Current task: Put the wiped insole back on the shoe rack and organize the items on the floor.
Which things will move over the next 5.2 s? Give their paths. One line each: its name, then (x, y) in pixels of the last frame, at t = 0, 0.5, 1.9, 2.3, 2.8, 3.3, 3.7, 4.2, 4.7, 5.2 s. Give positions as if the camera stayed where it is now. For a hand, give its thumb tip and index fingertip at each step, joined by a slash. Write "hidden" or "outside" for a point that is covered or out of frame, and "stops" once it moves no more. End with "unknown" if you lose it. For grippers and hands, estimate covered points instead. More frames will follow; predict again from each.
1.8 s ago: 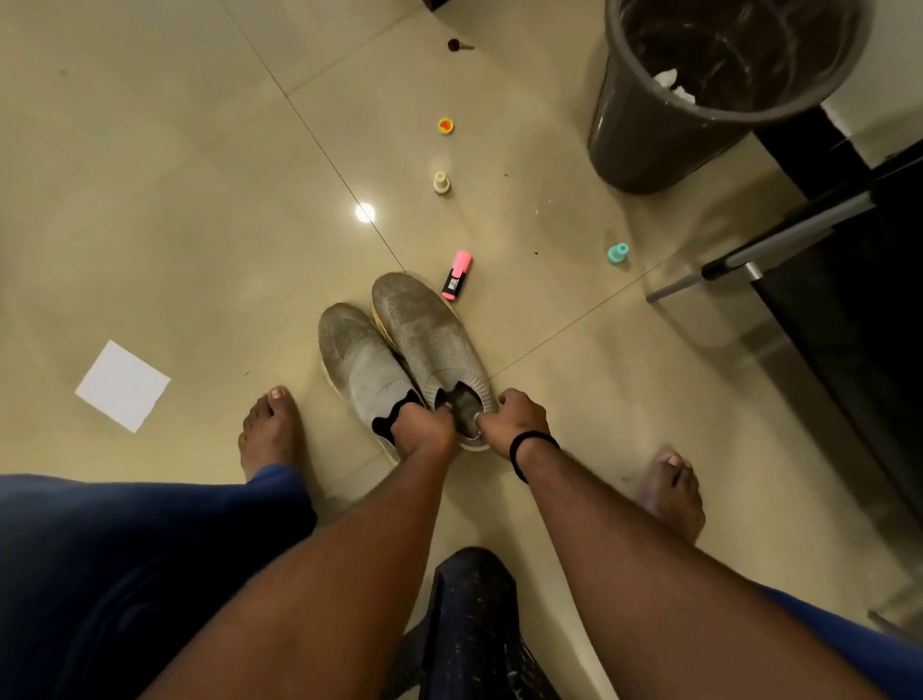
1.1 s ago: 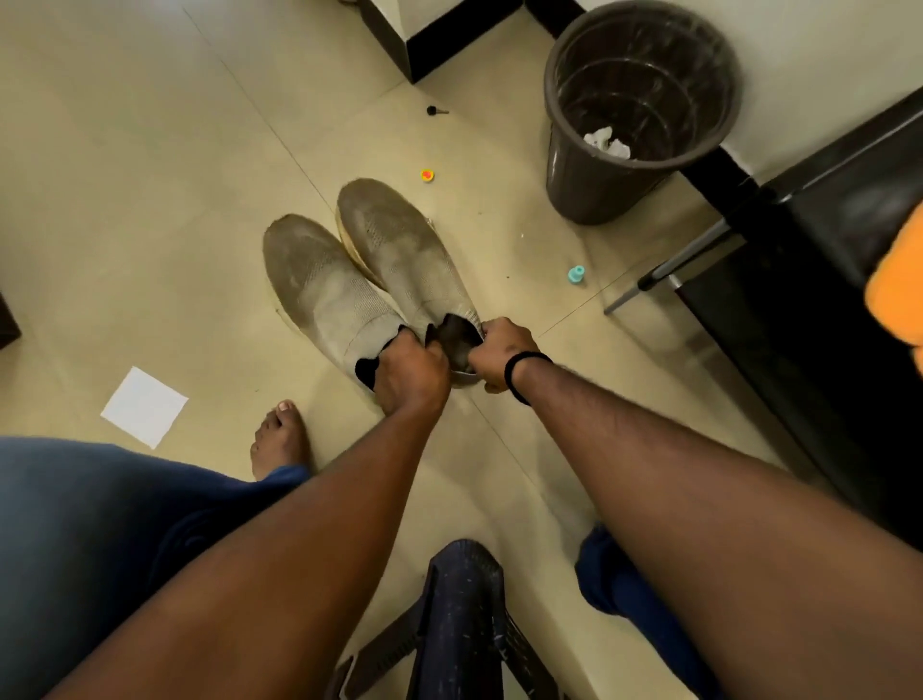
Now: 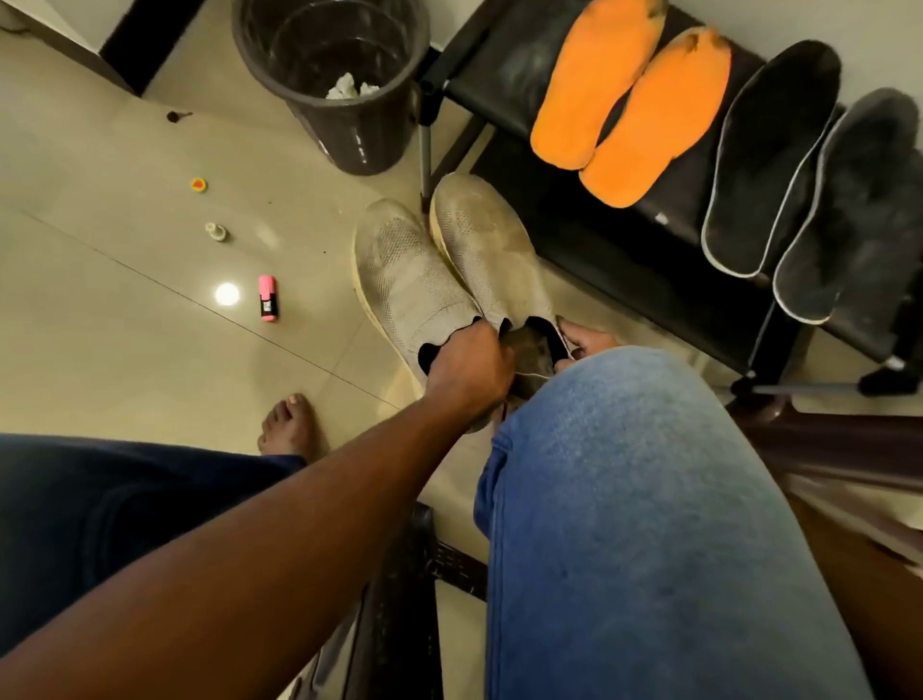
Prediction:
grey slip-on shoe: (415, 296) (530, 236) (535, 197) (551, 171) (541, 207) stops
grey slip-on shoe: (502, 250) (606, 280) (624, 251) (625, 250) (617, 257) stops
pink highlighter: (268, 297) (268, 297) (268, 297) (268, 297) (268, 297) (268, 297) (268, 297) (276, 248) outside outside
small teal bottle: (384, 224) (384, 224) (384, 224) (384, 224) hidden hidden hidden (337, 222) outside outside
left hand: (504, 342)/(491, 354) (566, 300)/(559, 292) (609, 214)/(599, 210) (599, 234)/(591, 211) (474, 222)/(467, 222) (275, 311)/(274, 322) (284, 286)/(255, 270) (273, 243)/(268, 240) outside outside

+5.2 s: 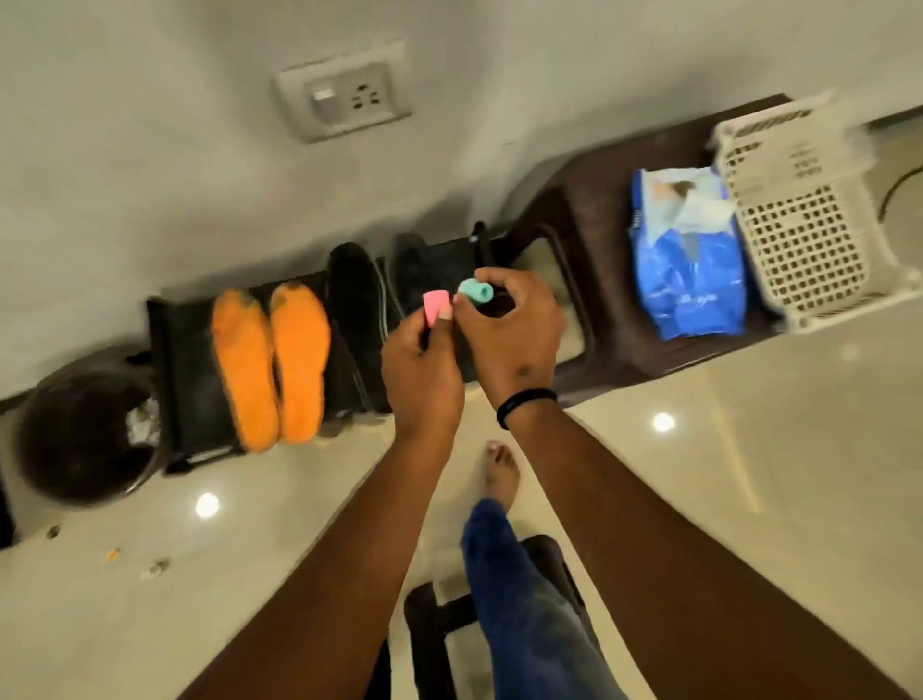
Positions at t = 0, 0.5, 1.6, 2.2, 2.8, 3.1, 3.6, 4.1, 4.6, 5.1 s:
pink highlighter: (437, 310) (804, 227) (803, 286) stops
small teal bottle: (476, 292) (875, 241) outside stops
small cream bottle: (154, 569) (154, 569) (154, 569) (154, 569) (154, 569) (154, 569) (154, 569) (151, 567) (75, 562) hidden
small yellow bottle with orange top: (113, 554) (113, 554) (113, 554) (113, 554) (113, 554) (113, 554) (113, 554) (113, 554) (81, 535) (67, 511)
left hand: (443, 306)/(462, 315) (827, 239)/(813, 194) (802, 264)/(789, 234) (438, 256)/(452, 268) outside outside (118, 575)/(120, 589) (150, 558)/(146, 573) (77, 555)/(70, 559) (49, 540)/(38, 537)
right hand: (463, 295)/(476, 276) (852, 250)/(867, 240) (851, 271)/(862, 236) (461, 247)/(461, 234) outside outside (99, 566)/(93, 556) (117, 556)/(105, 550) (82, 540)/(78, 537) (63, 524)/(58, 513)

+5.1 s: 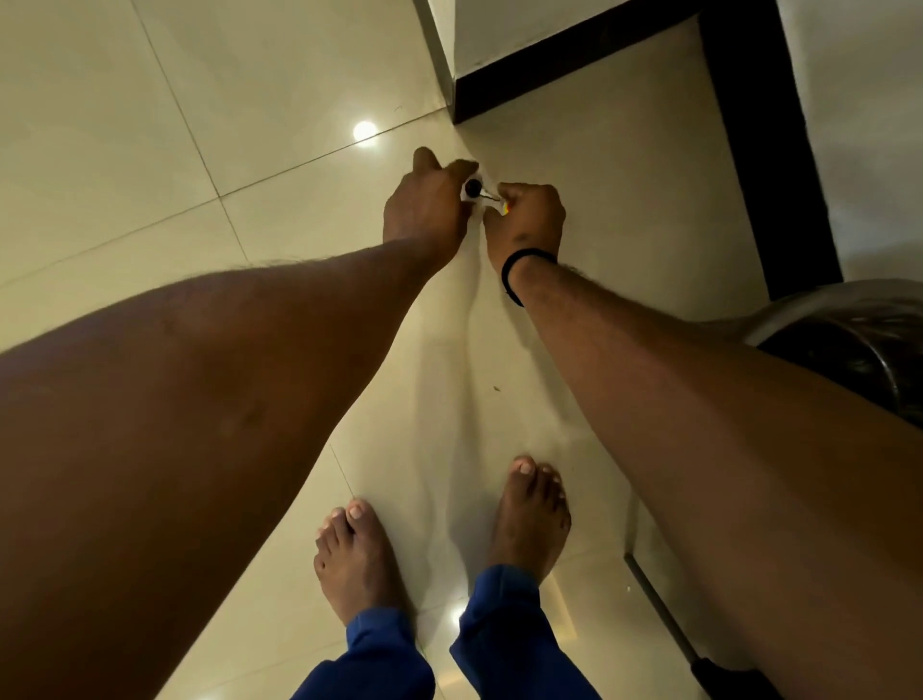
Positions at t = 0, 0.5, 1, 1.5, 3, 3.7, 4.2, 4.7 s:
small yellow bottle with orange top: (505, 208) (529, 245) (594, 348) hidden hidden hidden outside outside
small black-headed key: (477, 189) (474, 213) (514, 347) hidden hidden hidden hidden outside
left hand: (464, 203)/(467, 173) (462, 211)/(457, 197) (521, 378)/(486, 384) unknown
right hand: (487, 213)/(502, 191) (490, 220)/(485, 214) (568, 364)/(561, 314) unknown

